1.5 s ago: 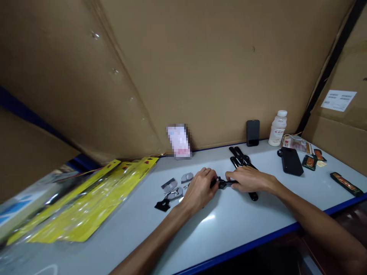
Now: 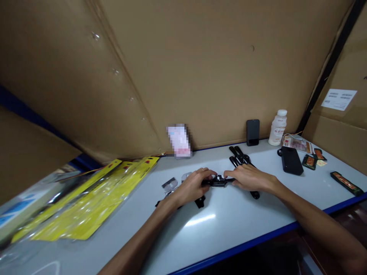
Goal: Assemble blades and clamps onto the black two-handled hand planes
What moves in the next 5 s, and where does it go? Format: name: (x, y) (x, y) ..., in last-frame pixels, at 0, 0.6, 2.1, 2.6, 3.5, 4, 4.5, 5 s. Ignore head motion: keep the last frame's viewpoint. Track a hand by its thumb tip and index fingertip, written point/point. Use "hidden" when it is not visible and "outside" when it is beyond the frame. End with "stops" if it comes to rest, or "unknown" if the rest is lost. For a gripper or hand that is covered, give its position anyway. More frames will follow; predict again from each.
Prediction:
left hand: (204, 186)/(218, 179) (219, 185)/(222, 174) (208, 187)/(215, 180) (208, 187)/(218, 182) (213, 176)/(220, 176) (220, 180)/(217, 183) (212, 175)/(212, 181) (216, 187)/(212, 186)

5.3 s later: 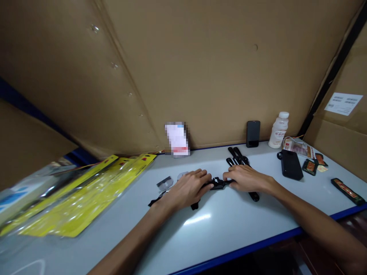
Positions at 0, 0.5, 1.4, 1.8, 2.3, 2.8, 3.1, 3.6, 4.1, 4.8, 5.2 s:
black two-handled hand plane: (217, 183) (217, 183) (219, 182) (220, 185) (219, 182) (219, 166) (222, 157) stops
black two-handled hand plane: (239, 173) (239, 173) (239, 173) (239, 173) (239, 173) (239, 173) (239, 173) (240, 176) (239, 169) (243, 161) (224, 155)
left hand: (213, 183)/(210, 185) (210, 180)/(209, 185) (217, 178)/(213, 181) (215, 180)/(217, 182) (215, 179)/(219, 183) (208, 171)/(212, 167) (192, 162)/(198, 160) (187, 162)/(193, 161) (194, 168)/(200, 168) (195, 168)/(201, 168) (171, 164)/(178, 162)
right hand: (233, 182)/(226, 182) (233, 182)/(225, 181) (231, 183)/(228, 183) (229, 189)/(226, 188) (226, 190)/(224, 190) (226, 175)/(227, 170) (242, 160)/(246, 164) (247, 181)/(251, 184) (246, 176)/(248, 178) (249, 157)/(251, 159) (233, 160)/(237, 164)

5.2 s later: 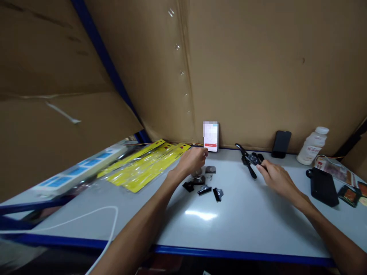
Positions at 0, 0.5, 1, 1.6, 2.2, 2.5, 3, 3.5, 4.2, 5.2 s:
black two-handled hand plane: (254, 159) (236, 178) (239, 180) (248, 186) (248, 186) (243, 186) stops
slotted steel blade: (210, 170) (210, 167) (214, 164) (239, 184) (239, 185) (239, 185) (238, 184) (238, 184) (240, 186) (239, 182)
black clamp plate: (218, 194) (218, 194) (218, 194) (218, 194) (218, 194) (218, 194) (218, 194) (223, 190) (238, 184) (237, 185)
left hand: (202, 157)/(207, 157) (211, 172)/(212, 166) (215, 164)/(215, 159) (238, 180)/(242, 181) (237, 181)/(242, 184) (232, 167)/(235, 166) (210, 179)/(210, 180) (223, 190)/(226, 192) (239, 182)/(245, 182) (236, 182)/(236, 183)
right hand: (258, 166)/(260, 171) (245, 185)/(247, 184) (245, 188)/(247, 187) (251, 192)/(248, 191) (247, 192)/(251, 191) (245, 195)/(248, 191) (243, 193)/(249, 193) (243, 195)/(247, 193) (243, 195)/(247, 190) (242, 192)/(247, 187)

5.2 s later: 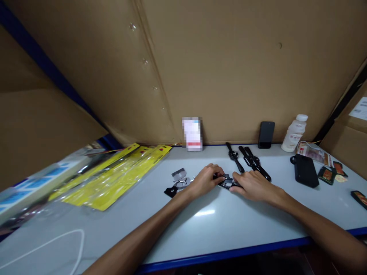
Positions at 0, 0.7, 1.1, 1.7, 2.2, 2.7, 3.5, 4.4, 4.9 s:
small silver screw: hidden hidden hidden hidden (196, 174) (212, 173) (229, 173) (226, 179) (226, 181)
left hand: (225, 178)/(225, 179) (225, 178)/(226, 179) (186, 156)/(188, 160) (191, 181)/(192, 181) (190, 176)/(191, 179) (209, 173)/(206, 178) (232, 175)/(229, 175) (223, 179)/(225, 183) (223, 179)/(226, 183)
right hand: (231, 188)/(236, 182) (230, 181)/(236, 185) (234, 183)/(242, 183) (238, 192)/(244, 191) (237, 192)/(244, 191) (235, 179)/(240, 181) (231, 169)/(236, 179) (239, 191)/(240, 190) (238, 194)/(238, 190)

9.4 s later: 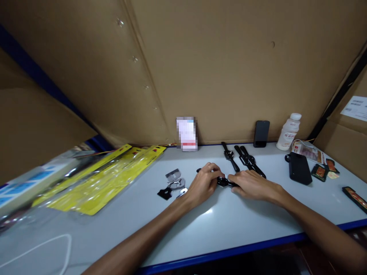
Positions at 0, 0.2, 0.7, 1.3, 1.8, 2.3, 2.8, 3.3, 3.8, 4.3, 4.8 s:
left hand: (216, 176)/(225, 179) (219, 177)/(225, 177) (219, 178)/(225, 179) (209, 177)/(223, 176) (210, 176)/(218, 179) (216, 179)/(225, 184) (220, 176)/(224, 177) (217, 178)/(224, 182) (217, 178)/(225, 179) (218, 178)/(223, 178) (224, 179)/(223, 184)

